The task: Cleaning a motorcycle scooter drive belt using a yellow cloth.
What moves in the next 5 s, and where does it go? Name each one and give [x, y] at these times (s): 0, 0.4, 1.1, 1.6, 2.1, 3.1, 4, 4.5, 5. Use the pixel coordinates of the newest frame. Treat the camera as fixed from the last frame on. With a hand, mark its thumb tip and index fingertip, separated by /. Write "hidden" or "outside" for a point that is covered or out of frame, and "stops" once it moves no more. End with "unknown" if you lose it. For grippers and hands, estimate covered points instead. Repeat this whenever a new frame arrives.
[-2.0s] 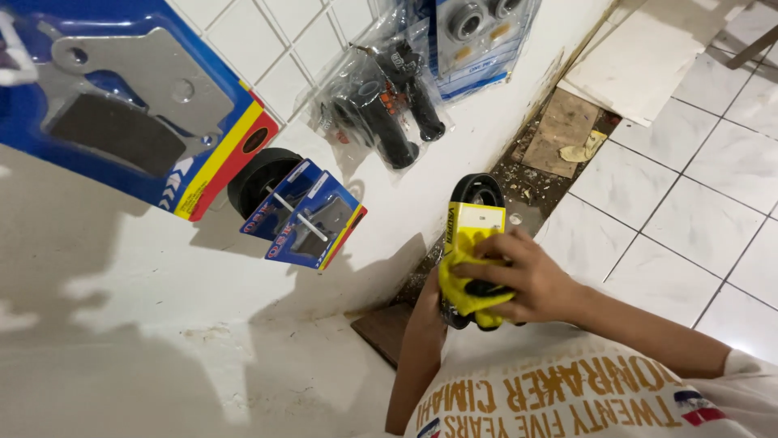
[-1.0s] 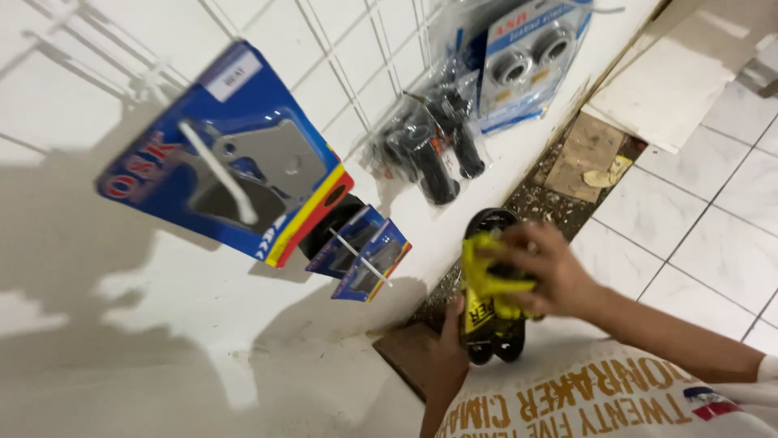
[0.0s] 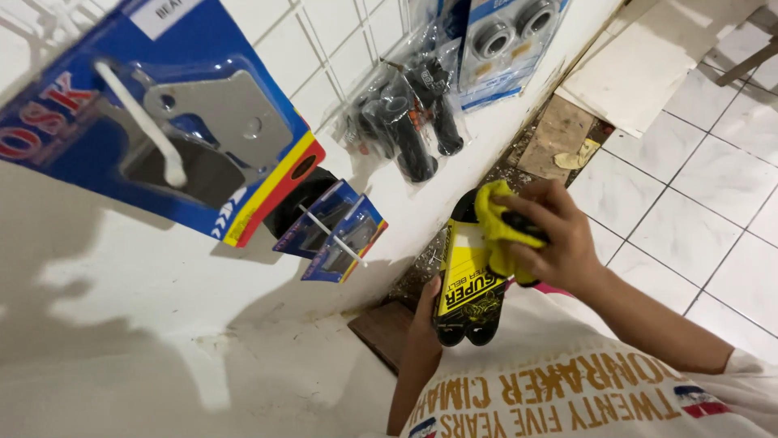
black drive belt in yellow and black sleeve: [473, 270] [481, 270] [488, 277] [488, 276] [486, 275] [481, 272] stops
yellow cloth with black trim: [506, 231] [524, 227] [522, 261] [529, 260] [523, 251] [522, 241] [527, 236] [525, 240] [532, 249]
left hand: [435, 277]/[464, 262] [449, 280]/[482, 272] [462, 289]/[490, 278] [464, 293]/[485, 273] [458, 294]/[480, 270] [454, 292]/[478, 270] [461, 292]/[482, 267] [456, 291]/[479, 265] [460, 301]/[477, 263]
right hand: [508, 243]/[502, 197] [524, 245]/[523, 198] [527, 290]/[518, 241] [538, 264]/[531, 223] [508, 267]/[509, 235] [520, 253]/[515, 210] [516, 264]/[517, 213] [535, 253]/[519, 209] [534, 243]/[525, 208]

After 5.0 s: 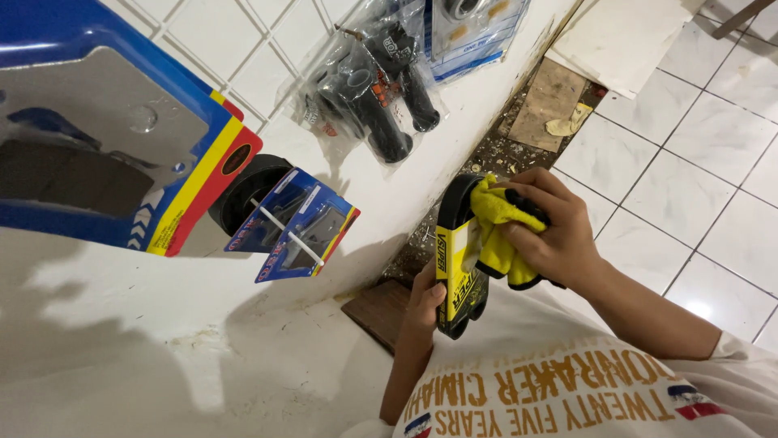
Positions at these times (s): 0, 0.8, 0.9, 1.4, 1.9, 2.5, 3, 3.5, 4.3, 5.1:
black drive belt in yellow and black sleeve: [461, 255] [453, 249] [449, 250] [449, 258] [453, 259] [455, 275] [465, 279] [475, 288] [505, 327] [461, 281]
yellow cloth with black trim: [507, 234] [535, 231] [543, 229] [483, 330] [484, 292] [483, 294] [510, 260] [533, 251] [535, 270] [505, 279]
left hand: [439, 289]/[458, 249] [425, 276]/[461, 240] [416, 267]/[450, 233] [429, 241]/[446, 239] [434, 243]/[452, 236] [436, 251]/[444, 236] [444, 259]/[442, 233] [456, 266]/[451, 243] [493, 296]/[489, 284] [433, 248]/[457, 258]
right hand: [509, 227]/[498, 191] [524, 216]/[516, 210] [534, 212]/[526, 203] [496, 342]/[467, 309] [503, 334]/[469, 287] [498, 318]/[468, 281] [500, 279]/[496, 233] [537, 244]/[509, 216] [526, 273]/[488, 268] [519, 301]/[495, 250]

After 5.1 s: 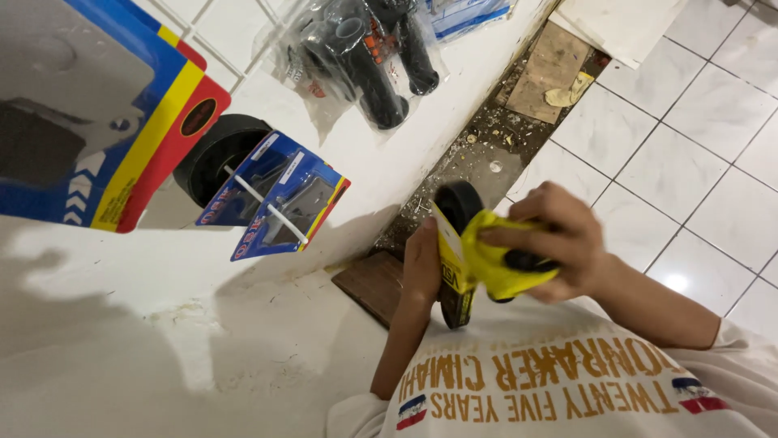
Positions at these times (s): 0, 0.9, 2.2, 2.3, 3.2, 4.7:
black drive belt in yellow and black sleeve: [457, 255] [460, 238] [421, 221] [419, 223] [415, 192] [485, 263]
yellow cloth with black trim: [507, 257] [498, 207] [466, 270] [463, 268] [501, 211] [524, 212]
left hand: [429, 221]/[454, 232] [442, 224]/[461, 220] [400, 215]/[428, 205] [399, 216]/[428, 202] [416, 215]/[435, 202] [469, 235]/[475, 230]
right hand: [521, 280]/[498, 225] [508, 221]/[489, 176] [471, 283]/[453, 260] [470, 286]/[449, 260] [506, 219]/[494, 186] [519, 239]/[502, 208]

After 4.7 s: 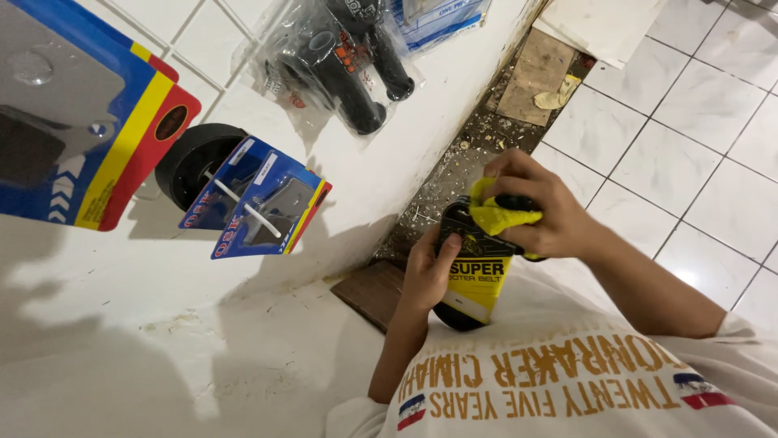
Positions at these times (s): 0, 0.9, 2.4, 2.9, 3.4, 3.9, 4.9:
black drive belt in yellow and black sleeve: [474, 264] [467, 261] [442, 255] [441, 258] [438, 259] [433, 255] [441, 262]
yellow cloth with black trim: [502, 211] [488, 227] [456, 249] [452, 250] [450, 256] [449, 260] [454, 226]
left hand: [455, 237]/[463, 232] [433, 224]/[461, 219] [407, 213]/[442, 213] [410, 215]/[442, 214] [405, 215]/[442, 224] [397, 215]/[433, 216] [412, 220]/[444, 214]
right hand: [499, 236]/[481, 208] [492, 243]/[487, 216] [476, 298]/[443, 260] [474, 307]/[438, 263] [464, 302]/[440, 267] [462, 306]/[436, 270] [469, 273]/[448, 227]

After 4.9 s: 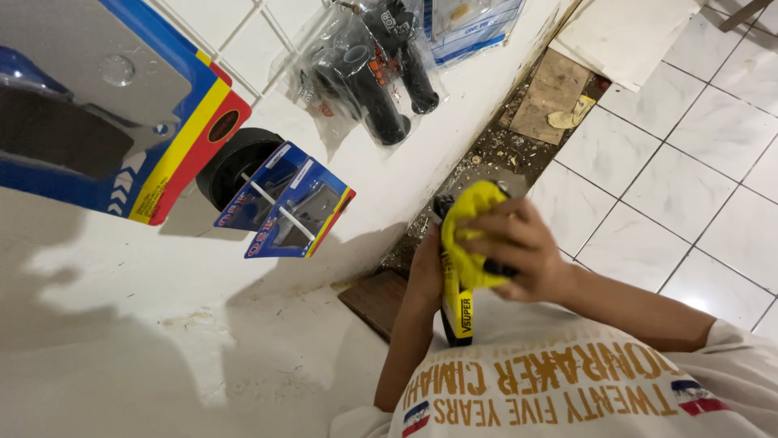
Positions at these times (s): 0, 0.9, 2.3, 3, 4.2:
black drive belt in yellow and black sleeve: [453, 270] [448, 270] [444, 267] [434, 262] [433, 261]
yellow cloth with black trim: [477, 235] [460, 230] [456, 238] [459, 295] [458, 291]
left hand: [427, 227]/[458, 223] [425, 224]/[454, 222] [421, 224]/[451, 219] [410, 224]/[439, 233] [409, 230]/[432, 241]
right hand: [491, 281]/[470, 235] [455, 272]/[442, 245] [456, 271]/[446, 246] [468, 321]/[441, 301] [493, 325]/[442, 298]

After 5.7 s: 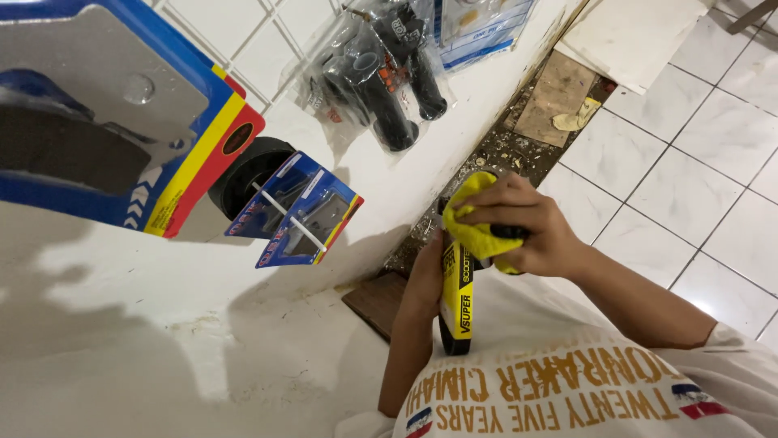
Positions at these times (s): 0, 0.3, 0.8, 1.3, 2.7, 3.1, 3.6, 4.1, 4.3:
black drive belt in yellow and black sleeve: [457, 274] [439, 264] [458, 272] [457, 274] [451, 273] [452, 273] [453, 273] [454, 274] [437, 266]
yellow cloth with black trim: [483, 220] [466, 299] [483, 228] [486, 222] [472, 249] [473, 247] [477, 235] [477, 232] [465, 302]
left hand: [434, 232]/[461, 227] [417, 229]/[445, 239] [435, 229]/[464, 231] [436, 228]/[465, 229] [433, 228]/[462, 231] [429, 230]/[462, 232] [431, 230]/[461, 229] [431, 232]/[459, 225] [407, 225]/[436, 240]
right hand: [487, 263]/[465, 224] [476, 325]/[449, 295] [483, 264]/[470, 231] [490, 259]/[470, 224] [475, 295]/[453, 272] [485, 288]/[462, 251] [480, 281]/[460, 243] [482, 277]/[460, 240] [476, 328]/[450, 308]

